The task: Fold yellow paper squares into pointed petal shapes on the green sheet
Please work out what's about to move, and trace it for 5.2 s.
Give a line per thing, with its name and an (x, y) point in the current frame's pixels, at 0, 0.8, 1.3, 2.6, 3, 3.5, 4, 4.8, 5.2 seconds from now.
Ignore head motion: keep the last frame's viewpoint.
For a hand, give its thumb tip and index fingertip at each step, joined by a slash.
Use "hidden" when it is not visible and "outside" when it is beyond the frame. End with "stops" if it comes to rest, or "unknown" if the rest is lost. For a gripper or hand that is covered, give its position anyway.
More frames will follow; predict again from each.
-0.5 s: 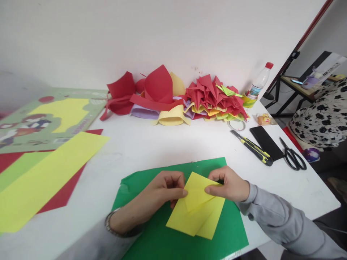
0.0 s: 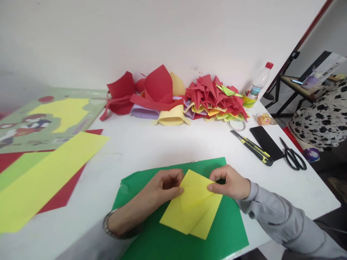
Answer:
folded yellow paper square: (192, 204) (183, 204) (183, 199) (193, 179) (193, 172) (197, 174) (194, 174) (195, 179) (195, 186)
left hand: (189, 192)/(180, 194) (194, 189)/(193, 191) (191, 189)/(191, 185) (194, 180)/(192, 181) (194, 176)/(193, 176) (204, 188)/(199, 177) (198, 186)/(196, 178) (182, 172)/(188, 164) (181, 176)/(190, 168)
right hand: (203, 191)/(212, 192) (199, 190)/(213, 190) (204, 182)/(210, 190) (206, 172)/(213, 177) (206, 176)/(208, 175) (200, 187)/(197, 175) (210, 164)/(213, 176) (207, 173)/(209, 164) (198, 174)/(194, 160)

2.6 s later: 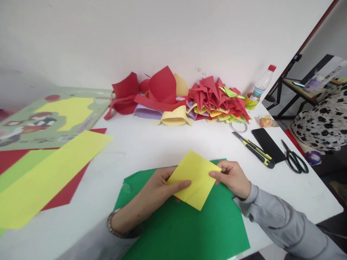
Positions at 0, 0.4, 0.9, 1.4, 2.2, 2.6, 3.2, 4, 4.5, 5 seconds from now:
folded yellow paper square: (195, 180) (195, 173) (199, 175) (196, 175) (197, 180) (196, 187) (193, 190) (193, 194) (194, 192) (189, 191)
left hand: (196, 181)/(194, 182) (197, 177)/(195, 177) (206, 190)/(200, 178) (200, 187)/(197, 179) (184, 173)/(190, 165) (182, 176)/(192, 169) (181, 173)/(186, 180) (180, 176)/(183, 184) (187, 197)/(192, 196) (191, 203)/(197, 186)
right hand: (208, 173)/(215, 178) (208, 178)/(210, 176) (202, 188)/(199, 176) (212, 165)/(215, 177) (209, 174)/(211, 165) (199, 175)/(196, 161) (203, 171)/(197, 172) (199, 177)/(201, 182) (202, 186)/(199, 185) (200, 185)/(197, 185)

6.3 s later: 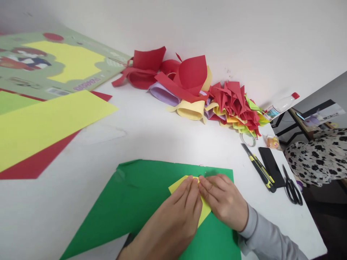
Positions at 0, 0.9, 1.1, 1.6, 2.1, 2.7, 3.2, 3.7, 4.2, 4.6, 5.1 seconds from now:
folded yellow paper square: (194, 198) (199, 200) (200, 200) (201, 200) (202, 201) (201, 203) (200, 205) (202, 206) (199, 203) (198, 202) (201, 208)
left hand: (196, 210)/(202, 189) (190, 210)/(199, 192) (190, 211)/(199, 192) (190, 210)/(200, 191) (201, 198)/(202, 189) (200, 184)/(206, 183) (201, 193)/(211, 190) (210, 194)/(210, 192) (196, 202)/(204, 192) (191, 200)/(198, 197) (197, 185)/(202, 188)
right hand: (203, 193)/(197, 189) (215, 187)/(211, 191) (216, 187)/(211, 191) (222, 174)/(217, 174) (215, 185)/(215, 181) (206, 197)/(212, 183) (205, 199)/(213, 186) (207, 197)/(214, 184) (205, 194)/(211, 180) (208, 188)/(212, 186) (205, 187)/(206, 180)

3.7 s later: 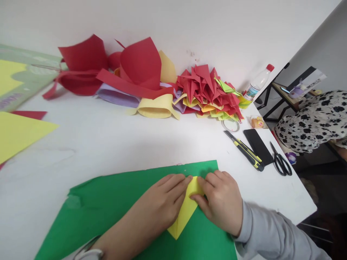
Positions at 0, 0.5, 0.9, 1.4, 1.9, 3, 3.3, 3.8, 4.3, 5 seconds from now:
folded yellow paper square: (184, 205) (182, 203) (180, 203) (182, 209) (179, 216) (176, 224) (176, 218) (176, 218) (178, 213) (179, 211)
left hand: (187, 193)/(193, 189) (177, 203)/(188, 190) (168, 204)/(180, 197) (174, 186)/(183, 187) (175, 192)/(178, 202) (179, 194)/(173, 211) (177, 194)/(172, 207) (175, 194)/(161, 206) (175, 192)/(162, 200) (172, 188)/(162, 199)
right hand: (190, 194)/(197, 179) (187, 192)/(193, 176) (190, 185)/(195, 182) (183, 186)/(187, 177) (179, 189)/(187, 193) (182, 197)/(185, 204) (185, 193)/(188, 200) (185, 191)/(188, 200) (187, 187)/(191, 195) (188, 184)/(192, 191)

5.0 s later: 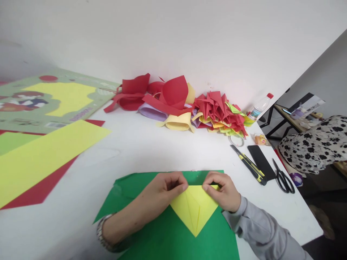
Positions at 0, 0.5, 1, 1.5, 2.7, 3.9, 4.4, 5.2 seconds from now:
folded yellow paper square: (195, 206) (192, 204) (182, 222) (182, 231) (183, 237) (181, 232) (182, 232) (187, 225)
left hand: (192, 185)/(182, 195) (193, 183)/(183, 196) (196, 194)/(184, 208) (197, 198)/(191, 212) (195, 204)/(187, 212) (195, 201)/(186, 209) (196, 201)/(185, 209) (196, 194)/(180, 203)
right hand: (202, 186)/(204, 193) (201, 188)/(207, 194) (193, 200)/(201, 206) (194, 198)/(199, 208) (194, 204)/(201, 212) (192, 202)/(200, 210) (194, 203)/(200, 211) (200, 191)/(204, 200)

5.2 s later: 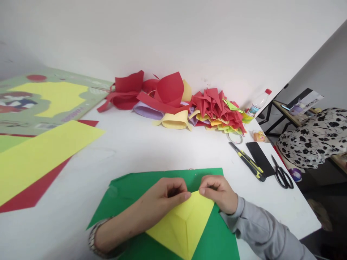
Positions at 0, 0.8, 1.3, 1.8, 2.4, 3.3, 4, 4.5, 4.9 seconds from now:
folded yellow paper square: (185, 223) (192, 200) (192, 192) (193, 191) (192, 180) (189, 209) (192, 205) (191, 201) (190, 192)
left hand: (193, 193)/(178, 202) (191, 179)/(167, 190) (188, 173)/(175, 188) (187, 176)/(182, 185) (183, 177)/(185, 164) (192, 184)/(182, 195) (193, 186)/(174, 199) (189, 181)/(166, 193) (186, 171)/(174, 186)
right hand: (197, 189)/(203, 198) (207, 175)/(210, 183) (206, 174)/(207, 178) (205, 175)/(207, 178) (204, 176)/(202, 173) (200, 184)/(203, 186) (202, 182)/(206, 190) (203, 181)/(212, 186) (203, 181)/(206, 182)

